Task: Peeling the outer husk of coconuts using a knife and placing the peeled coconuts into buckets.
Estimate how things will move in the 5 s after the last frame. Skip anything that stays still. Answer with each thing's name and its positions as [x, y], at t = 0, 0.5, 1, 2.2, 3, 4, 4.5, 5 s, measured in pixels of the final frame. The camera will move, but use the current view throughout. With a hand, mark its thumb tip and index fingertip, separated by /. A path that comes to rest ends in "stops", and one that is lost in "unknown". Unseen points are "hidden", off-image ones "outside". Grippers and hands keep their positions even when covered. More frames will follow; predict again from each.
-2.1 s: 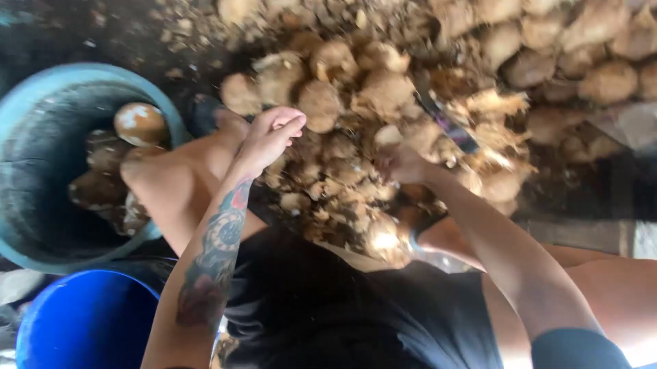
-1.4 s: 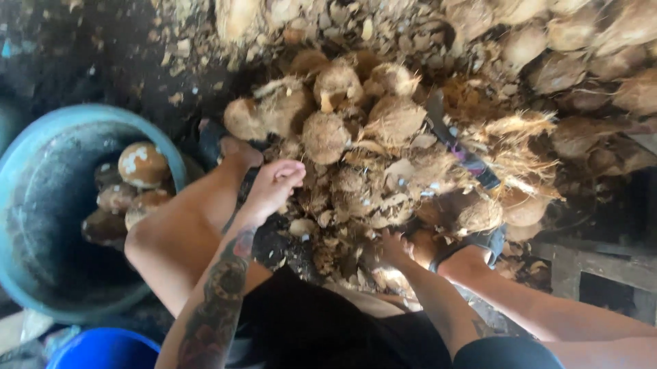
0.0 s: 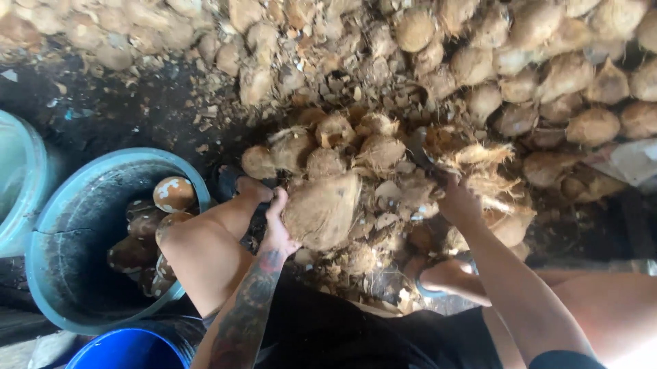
brown coconut: [319, 212] [327, 212] [334, 219] [326, 211] [348, 217] [334, 213] [323, 196] [329, 204]
curved knife with purple handle: [428, 164] [430, 145] [392, 226] [422, 158] [422, 158] [422, 158] [415, 159] [425, 154]
strip of coconut husk: hidden hidden [365, 198] [355, 181] [382, 175] [499, 107] hidden hidden
left hand: [286, 186]/[308, 185] [306, 190]/[320, 192] [314, 197]/[323, 194] [293, 201]/[313, 187] [339, 212]/[341, 179] [301, 192]/[323, 187] [279, 184]/[306, 175] [293, 187]/[321, 182]
right hand: [436, 200]/[451, 180] [401, 193]/[403, 184] [392, 269]/[392, 273] [374, 174]/[379, 178] [395, 146]/[368, 167] [510, 143]/[519, 129] [384, 190]/[414, 178] [404, 195]/[403, 194]

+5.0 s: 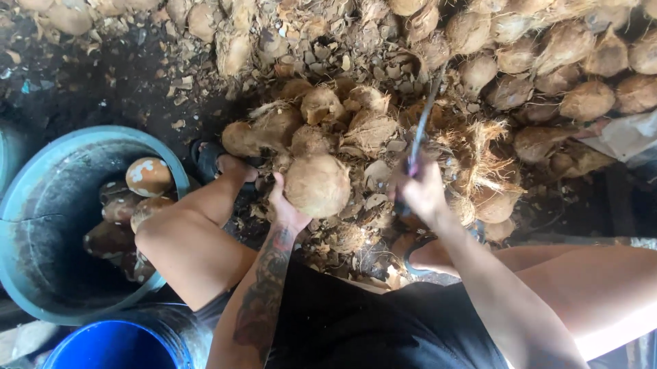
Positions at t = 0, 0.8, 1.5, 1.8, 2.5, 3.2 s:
curved knife with purple handle: [420, 135] [427, 288] [361, 237] [464, 335] [365, 220] [367, 228]
left hand: [277, 167]/[308, 161] [293, 177]/[311, 173] [297, 176]/[316, 176] [293, 175]/[313, 176] [285, 177]/[303, 176] [286, 175]/[308, 174]
right hand: [394, 176]/[393, 174] [389, 271]/[384, 284] [369, 277]/[378, 275] [384, 293]/[382, 296] [377, 266]/[380, 264] [376, 264]/[383, 272]

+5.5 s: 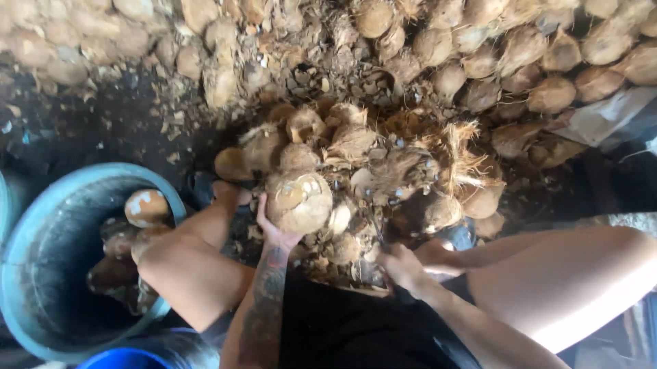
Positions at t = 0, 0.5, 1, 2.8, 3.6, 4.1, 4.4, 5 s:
curved knife with purple handle: [378, 234] [351, 223] [372, 187] [370, 197] [371, 223] [375, 249] [416, 236] [349, 238]
left hand: [262, 190]/[287, 182] [283, 189]/[297, 185] [274, 195]/[295, 184] [283, 195]/[291, 187] [269, 198]/[288, 189] [268, 186]/[290, 181] [275, 193]/[291, 188] [284, 209]/[286, 191]
right hand: [370, 258]/[375, 259] [366, 261]/[373, 271] [343, 250]/[353, 252] [348, 253]/[359, 248] [372, 260]/[372, 267] [361, 267]/[364, 269] [364, 269]/[371, 276] [349, 293]/[348, 286]

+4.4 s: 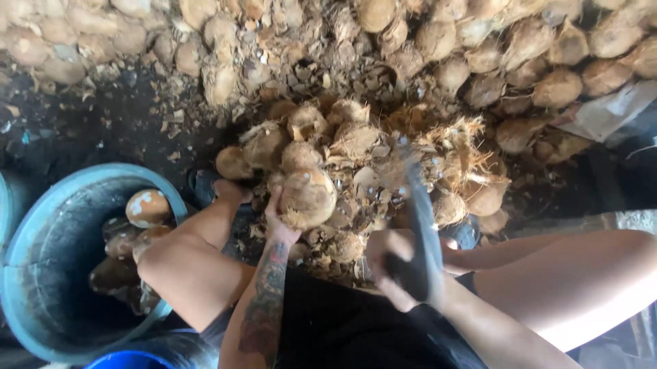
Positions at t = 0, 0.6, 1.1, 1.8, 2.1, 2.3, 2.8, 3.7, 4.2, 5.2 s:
curved knife with purple handle: [423, 231] [354, 233] [390, 249] [374, 240] [426, 236] [349, 226] [454, 292] [346, 238] [350, 213] [362, 225]
left hand: [277, 188]/[293, 183] [286, 205]/[288, 186] [279, 192]/[313, 183] [268, 189]/[293, 186] [268, 189]/[295, 184] [268, 189]/[298, 183] [266, 194]/[302, 183] [253, 189]/[301, 172] [261, 188]/[290, 173] [280, 191]/[298, 188]
right hand: [370, 266]/[378, 272] [355, 288]/[354, 281] [371, 274]/[387, 296] [373, 265]/[380, 269] [382, 276]/[384, 278] [372, 269]/[374, 250] [385, 271]/[378, 272] [374, 278]/[377, 275] [333, 270]/[335, 281] [374, 264]/[378, 258]

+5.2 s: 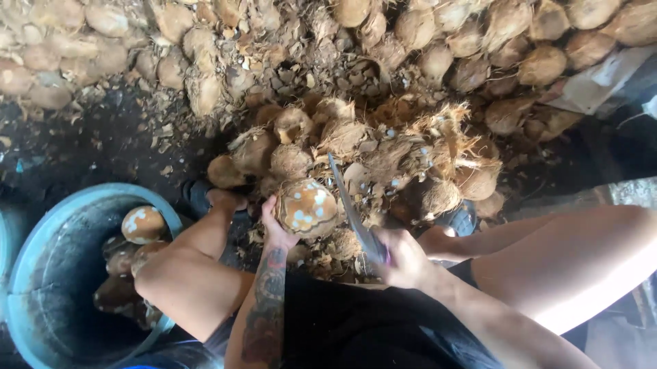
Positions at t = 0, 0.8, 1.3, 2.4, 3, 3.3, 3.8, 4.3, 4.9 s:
brown coconut: [307, 207] [300, 207] [301, 202] [307, 202] [303, 207] [298, 205] [297, 210] [298, 211] [291, 206]
curved knife with purple handle: [356, 220] [349, 233] [351, 230] [357, 251] [370, 229] [340, 227] [392, 245] [436, 300] [384, 210]
left hand: [274, 195]/[293, 190] [266, 198]/[287, 189] [267, 186]/[283, 199] [266, 195]/[289, 188] [261, 205]/[284, 193] [270, 193]/[286, 194] [265, 197]/[285, 190] [269, 199]/[287, 191] [262, 200]/[281, 194]
right hand: [371, 258]/[375, 252] [370, 269]/[366, 256] [365, 259]/[368, 244] [350, 290]/[360, 295] [361, 269]/[366, 265] [355, 265]/[357, 254] [363, 273]/[360, 270] [357, 299]/[372, 292] [349, 266]/[365, 271]

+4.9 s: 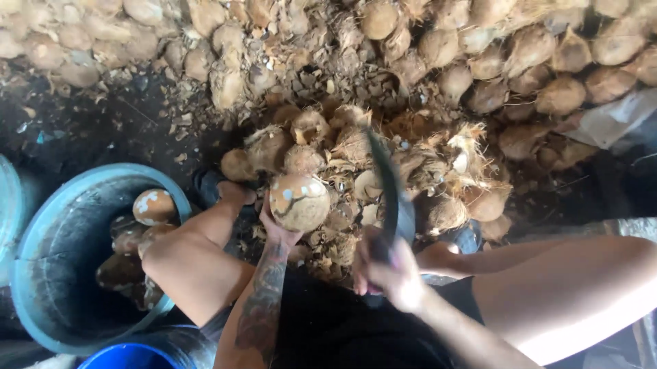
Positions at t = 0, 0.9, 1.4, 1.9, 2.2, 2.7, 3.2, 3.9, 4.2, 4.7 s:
curved knife with purple handle: [396, 210] [352, 231] [371, 234] [428, 292] [372, 220] [375, 252] [341, 221] [364, 210] [413, 241] [451, 272]
left hand: [272, 193]/[291, 189] [273, 189]/[296, 185] [281, 179]/[299, 177] [282, 184]/[296, 187] [275, 186]/[293, 181] [268, 188]/[288, 180] [282, 186]/[292, 188] [275, 185]/[295, 181] [283, 190]/[299, 190] [284, 188]/[297, 188]
right hand: [357, 260]/[371, 268] [365, 263]/[366, 269] [371, 269]/[378, 268] [374, 275]/[369, 275] [368, 258]/[373, 258] [370, 260]/[370, 253] [353, 264]/[359, 266] [370, 256]/[373, 251] [375, 254]/[377, 280] [397, 230]/[397, 240]

